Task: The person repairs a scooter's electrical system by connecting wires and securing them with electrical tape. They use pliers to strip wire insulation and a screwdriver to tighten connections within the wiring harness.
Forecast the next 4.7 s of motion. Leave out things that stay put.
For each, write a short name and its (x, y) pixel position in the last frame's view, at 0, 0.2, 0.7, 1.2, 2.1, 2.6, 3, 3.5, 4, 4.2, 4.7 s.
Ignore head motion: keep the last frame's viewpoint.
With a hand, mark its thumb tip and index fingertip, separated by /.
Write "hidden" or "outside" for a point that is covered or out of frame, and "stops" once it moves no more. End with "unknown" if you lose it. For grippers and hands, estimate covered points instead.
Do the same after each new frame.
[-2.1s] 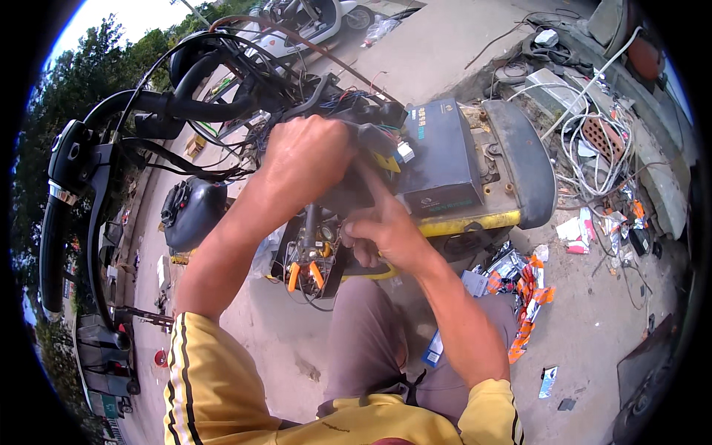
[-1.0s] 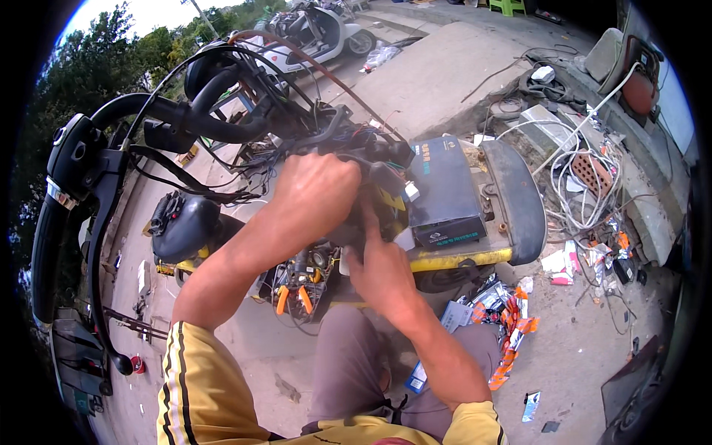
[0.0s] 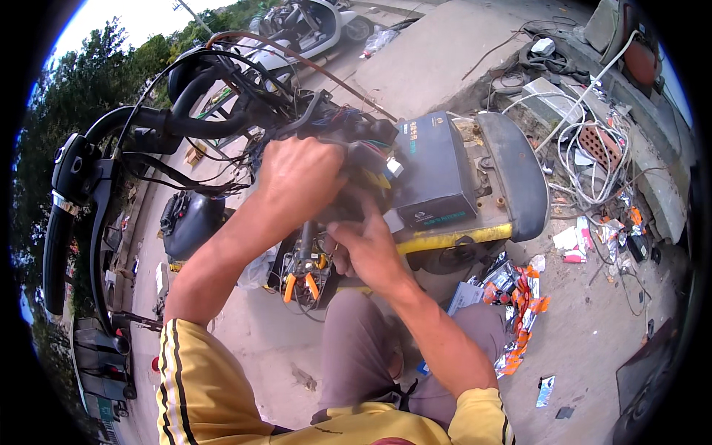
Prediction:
wiring harness with white connector: (382, 161) (379, 161) (377, 159) (373, 158) (368, 122) (368, 148) (380, 147) (348, 122) (337, 118) (337, 123) (330, 119)
left hand: (337, 179)/(322, 171) (334, 180)/(319, 171) (331, 176)/(317, 165) (340, 178)/(322, 168) (328, 177)/(342, 119) (329, 172)/(345, 112) (370, 161)/(349, 107) (338, 128)/(332, 102) (330, 120)/(326, 93) (330, 125)/(325, 98) (323, 123)/(332, 102)
right hand: (332, 227)/(346, 187) (332, 225)/(354, 178) (339, 227)/(351, 179) (390, 182)/(393, 153) (390, 123)/(385, 110) (386, 121)/(382, 112) (383, 84)/(378, 79) (389, 123)/(388, 119) (353, 147)/(358, 141) (350, 143)/(358, 136) (369, 145)/(359, 135)

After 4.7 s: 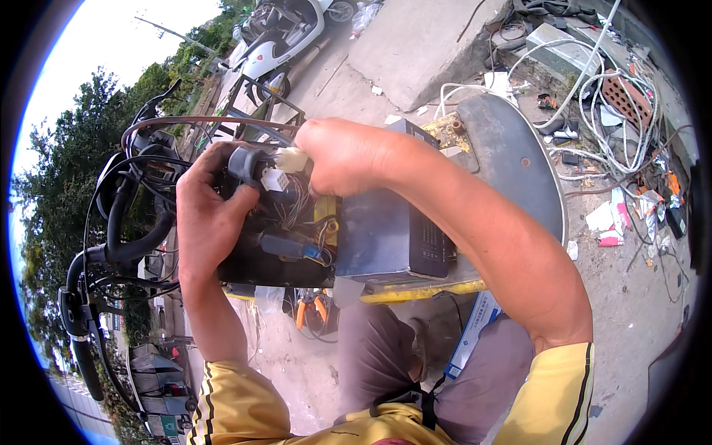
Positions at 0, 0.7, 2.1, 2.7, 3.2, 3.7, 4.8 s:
wiring harness with white connector: (263, 172) (265, 176) (295, 220) (297, 210) (309, 215) (305, 219) (289, 237)
left hand: (249, 187)/(254, 156) (254, 183)/(253, 150) (279, 238)/(290, 225) (291, 233)/(303, 226) (314, 230)/(287, 229) (309, 232)/(283, 232) (288, 298)/(281, 288)
right hand: (320, 184)/(311, 170) (308, 197)/(292, 174) (337, 258)/(329, 227) (353, 237)/(359, 232) (332, 261)/(338, 258) (332, 283)/(337, 277) (353, 291)/(356, 289)

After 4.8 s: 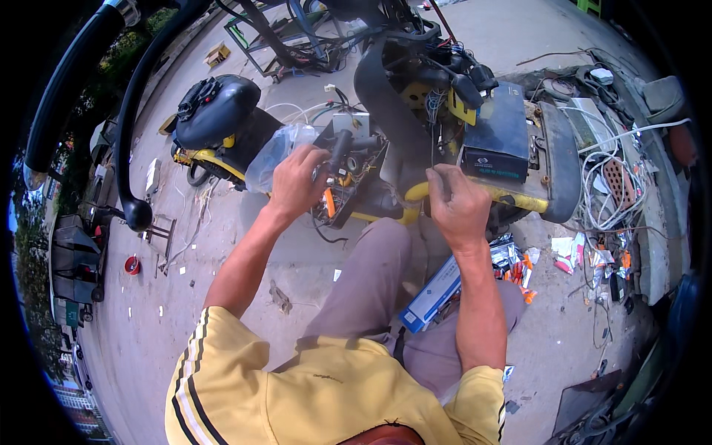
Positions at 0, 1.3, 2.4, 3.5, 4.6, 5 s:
orange-handled wire stripper pliers: (328, 192) (328, 192) (328, 192) (325, 194) (332, 204) (459, 228)
left hand: (321, 170)/(322, 155) (405, 149)/(427, 135) (415, 102)/(423, 101) (327, 207)/(323, 197) (316, 212)/(318, 208) (429, 224)/(431, 202)
right hand: (429, 174)/(435, 171) (415, 175)/(421, 170) (456, 173)/(466, 160) (440, 177)/(447, 170) (375, 248)/(388, 214) (442, 252)/(432, 206)

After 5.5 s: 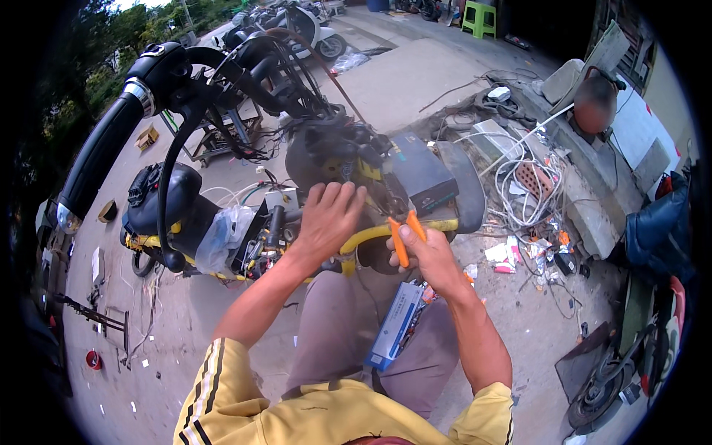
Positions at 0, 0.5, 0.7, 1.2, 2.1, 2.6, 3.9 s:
orange-handled wire stripper pliers: (399, 220) (380, 205) (380, 202) (375, 196) (364, 223) (361, 228) (373, 192)
left hand: (354, 212)/(361, 193) (342, 214)/(354, 204) (343, 211)/(350, 202) (340, 210)/(345, 204) (335, 193)/(349, 180) (334, 184)/(350, 179) (331, 173)/(337, 170)
right hand: (401, 227)/(393, 240) (382, 220)/(400, 236) (381, 218)/(401, 234) (381, 213)/(401, 228) (368, 227)/(350, 235) (357, 233)/(343, 239) (369, 199)/(385, 216)

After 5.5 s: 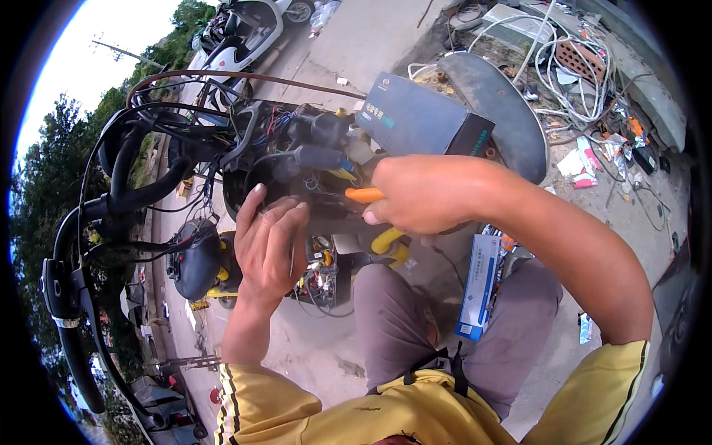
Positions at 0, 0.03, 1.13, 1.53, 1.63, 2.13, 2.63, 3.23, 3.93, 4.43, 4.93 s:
orange-handled wire stripper pliers: (347, 196) (347, 195) (347, 200) (344, 191) (342, 192) (408, 273) (336, 303) (318, 260) (313, 275) stops
left hand: (297, 214)/(302, 210) (298, 215)/(303, 211) (314, 232)/(323, 235) (316, 233)/(326, 240) (317, 237)/(328, 241) (317, 301)/(314, 307) (330, 280)/(341, 278) (311, 259)/(304, 257) (290, 233)/(290, 222) (322, 206)/(319, 190) (310, 200)/(329, 180)
right hand: (371, 221)/(411, 227) (370, 219)/(408, 225) (365, 219)/(399, 211) (357, 215)/(403, 214) (359, 214)/(401, 208) (409, 305)/(415, 267) (333, 317)/(342, 270) (355, 193)/(358, 180) (374, 188)/(375, 173) (378, 180)/(370, 166) (371, 190)/(367, 176)

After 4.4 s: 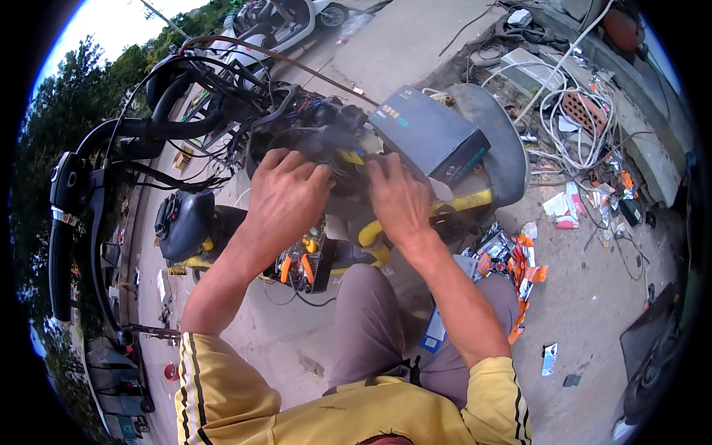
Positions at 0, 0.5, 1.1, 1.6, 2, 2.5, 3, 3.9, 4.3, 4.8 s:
left hand: (324, 188)/(325, 173) (315, 181)/(335, 167) (325, 175)/(333, 165) (326, 177)/(330, 173) (325, 175)/(327, 162) (331, 175)/(325, 165) (320, 178)/(334, 164) (317, 177)/(328, 171) (324, 172)/(325, 168) (325, 172)/(324, 171)
right hand: (376, 178)/(372, 164) (369, 185)/(368, 172) (358, 183)/(363, 171) (357, 187)/(363, 177) (361, 187)/(364, 174) (349, 182)/(350, 174) (348, 183)/(351, 161) (352, 179)/(350, 176) (356, 181)/(355, 169) (354, 182)/(348, 169)

